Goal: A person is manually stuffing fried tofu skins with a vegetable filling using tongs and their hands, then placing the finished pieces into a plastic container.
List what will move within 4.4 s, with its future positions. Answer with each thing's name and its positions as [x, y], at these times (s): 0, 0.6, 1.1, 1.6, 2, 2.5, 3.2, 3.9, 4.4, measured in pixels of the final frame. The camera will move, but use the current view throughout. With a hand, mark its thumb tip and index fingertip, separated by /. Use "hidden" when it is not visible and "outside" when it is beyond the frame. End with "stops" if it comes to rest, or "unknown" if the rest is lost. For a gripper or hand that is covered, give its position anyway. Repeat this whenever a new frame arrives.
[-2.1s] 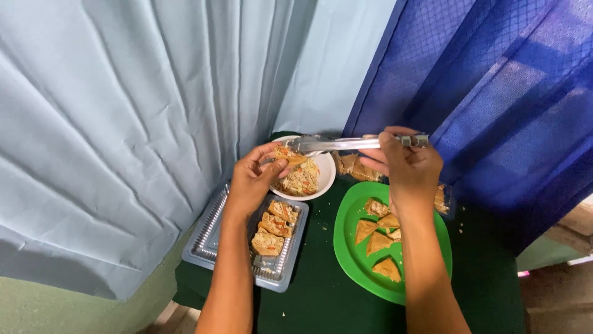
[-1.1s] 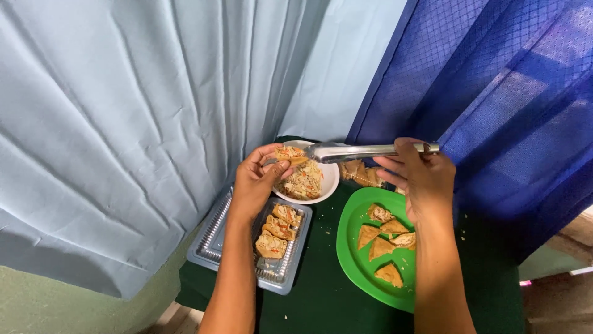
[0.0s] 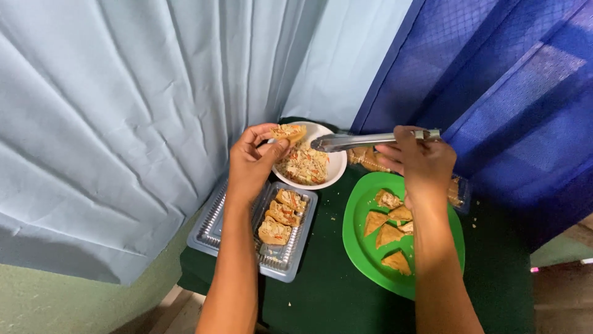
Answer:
metal tongs: [373, 140] [353, 148] [375, 140] [342, 153] [374, 139] [359, 145] [372, 132] [356, 136] [366, 138]
stuffed fried tofu piece: [289, 133] [291, 136] [292, 137] [291, 136] [288, 135] [286, 136] [295, 146] [299, 146] [289, 139]
left hand: [284, 143]/[275, 126] [288, 147]/[280, 127] [289, 148]/[283, 127] [288, 147]/[282, 128] [286, 144]/[278, 126] [285, 144]/[278, 125] [295, 154]/[291, 131] [295, 153]/[291, 131] [293, 148]/[286, 130]
right hand: [402, 128]/[399, 133] [360, 141]/[366, 139] [399, 129]/[399, 128] [350, 146]/[359, 143] [385, 133]/[392, 129] [370, 138]/[377, 135] [404, 124]/[406, 119] [390, 127]/[383, 141] [398, 129]/[393, 143]

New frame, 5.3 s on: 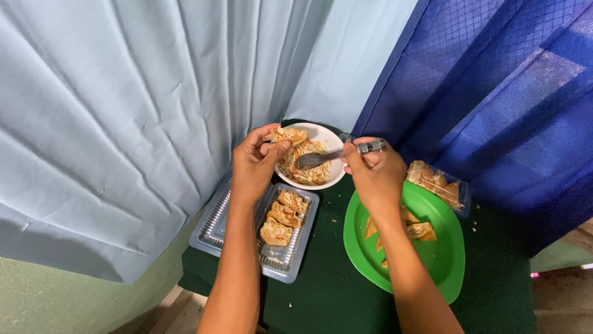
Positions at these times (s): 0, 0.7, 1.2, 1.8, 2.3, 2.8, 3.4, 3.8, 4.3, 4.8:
metal tongs: [341, 153] [368, 136] [374, 131] [358, 143] [364, 137] [377, 146] [360, 148] [386, 134] [387, 128] [347, 142]
stuffed fried tofu piece: [289, 136] [298, 147] [300, 147] [290, 146] [300, 146] [288, 135] [288, 136] [300, 144] [302, 144] [295, 151]
left hand: [289, 146]/[279, 127] [301, 153]/[295, 130] [299, 156]/[294, 135] [299, 153]/[291, 134] [298, 155]/[292, 135] [288, 145]/[278, 127] [289, 145]/[279, 126] [298, 151]/[292, 128] [298, 153]/[291, 129] [299, 153]/[293, 134]
right hand: [348, 148]/[354, 148] [398, 129]/[398, 124] [414, 129]/[409, 126] [391, 133]/[385, 146] [402, 127]/[394, 141] [407, 133]/[404, 145] [373, 138]/[376, 138] [420, 125]/[419, 120] [426, 124]/[422, 123] [379, 133]/[370, 144]

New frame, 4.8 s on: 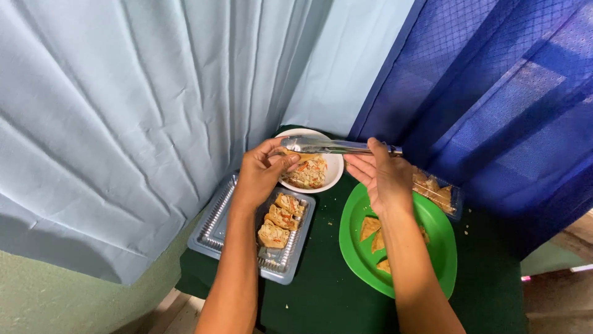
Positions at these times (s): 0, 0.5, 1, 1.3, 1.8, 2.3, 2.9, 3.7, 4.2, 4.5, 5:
metal tongs: [342, 148] [353, 148] [371, 145] [373, 146] [335, 169] [328, 186] stops
stuffed fried tofu piece: [292, 156] [292, 151] [297, 150] [294, 146] [293, 158] [288, 173] [271, 218] [266, 263] [265, 266] [266, 265] [271, 259]
left hand: [296, 158]/[290, 140] [295, 158]/[288, 140] [294, 158]/[287, 140] [293, 155]/[285, 138] [291, 167]/[284, 147] [286, 180]/[274, 158] [268, 226]/[259, 200] [259, 270]/[257, 247] [252, 274]/[253, 241] [254, 274]/[252, 239] [282, 282]/[272, 255]
right hand: [373, 139]/[365, 149] [383, 139]/[375, 151] [403, 135]/[396, 147] [389, 137]/[395, 138] [349, 172]/[356, 160] [372, 145]/[371, 139] [321, 204]/[322, 202] [303, 274]/[304, 272] [293, 280]/[296, 277] [295, 278]/[296, 275] [306, 282]/[305, 285]

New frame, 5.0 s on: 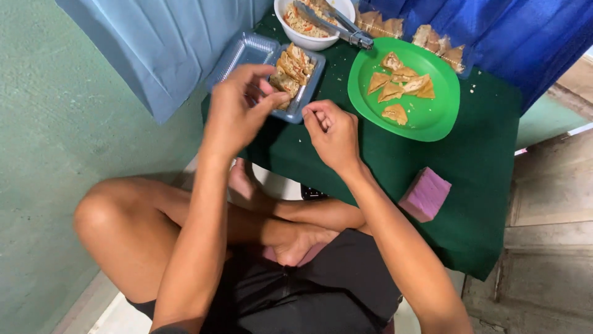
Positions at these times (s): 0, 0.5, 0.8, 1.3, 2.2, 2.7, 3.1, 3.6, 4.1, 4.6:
metal tongs: [335, 22] [335, 22] [335, 22] [335, 22] [335, 22] [335, 22] [335, 22] [327, 25] outside [344, 1]
left hand: [284, 99]/[275, 73] [315, 109]/[316, 122] [324, 96]/[323, 118] [370, 33]/outside outside outside/[298, 8] outside/[300, 5] outside [279, 11]/outside [276, 9]/[272, 7]
right hand: [307, 113]/[306, 115] [324, 111]/[318, 108] [334, 104]/[327, 100] [359, 29]/outside [331, 3]/[330, 5] outside/[344, 19] [321, 2]/[337, 20] [341, 7]/[343, 8] [343, 18]/[350, 17] [352, 15]/[355, 12]

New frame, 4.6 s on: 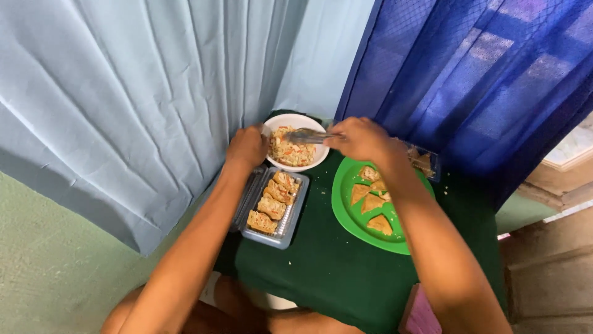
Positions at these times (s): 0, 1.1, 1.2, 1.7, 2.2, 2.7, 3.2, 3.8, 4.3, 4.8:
metal tongs: [321, 137] [312, 136] [308, 142] [329, 133] [310, 152] [310, 143] [311, 150] [322, 143] [316, 155] [316, 155]
left hand: [263, 135]/[259, 132] [265, 137]/[260, 132] [265, 137]/[260, 132] [263, 136]/[258, 130] [262, 137]/[259, 130] [260, 136]/[259, 131] [262, 137]/[257, 129] [262, 136]/[258, 130] [241, 137]/[246, 143] [229, 190]/[229, 180]
right hand: [329, 144]/[331, 137] [316, 142]/[324, 138] [313, 149]/[318, 146] [333, 140]/[340, 138] [320, 160]/[323, 151] [319, 149]/[321, 143] [318, 159]/[321, 151] [328, 153]/[330, 144] [329, 154]/[334, 138] [294, 202]/[298, 180]

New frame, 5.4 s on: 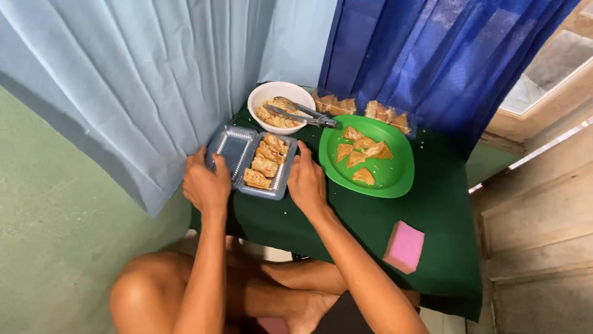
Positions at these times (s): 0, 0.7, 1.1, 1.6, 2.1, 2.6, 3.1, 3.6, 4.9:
clear plastic clamshell container: [248, 161] [250, 161] [252, 161] [253, 154] [250, 151] [250, 158] [246, 161] [247, 163] [242, 149]
left hand: [215, 158]/[205, 149] [215, 157]/[208, 147] [214, 154]/[209, 150] [216, 163]/[210, 162] [239, 174]/[228, 180] [236, 174]/[228, 179] [236, 169]/[231, 179] [220, 169]/[221, 165] [210, 150]/[224, 150]
right hand: [297, 161]/[298, 143] [297, 159]/[297, 141] [295, 159]/[294, 144] [298, 153]/[299, 141] [292, 152]/[297, 140] [294, 147]/[297, 135] [296, 143]/[293, 134] [291, 146]/[291, 144] [311, 129]/[306, 132]

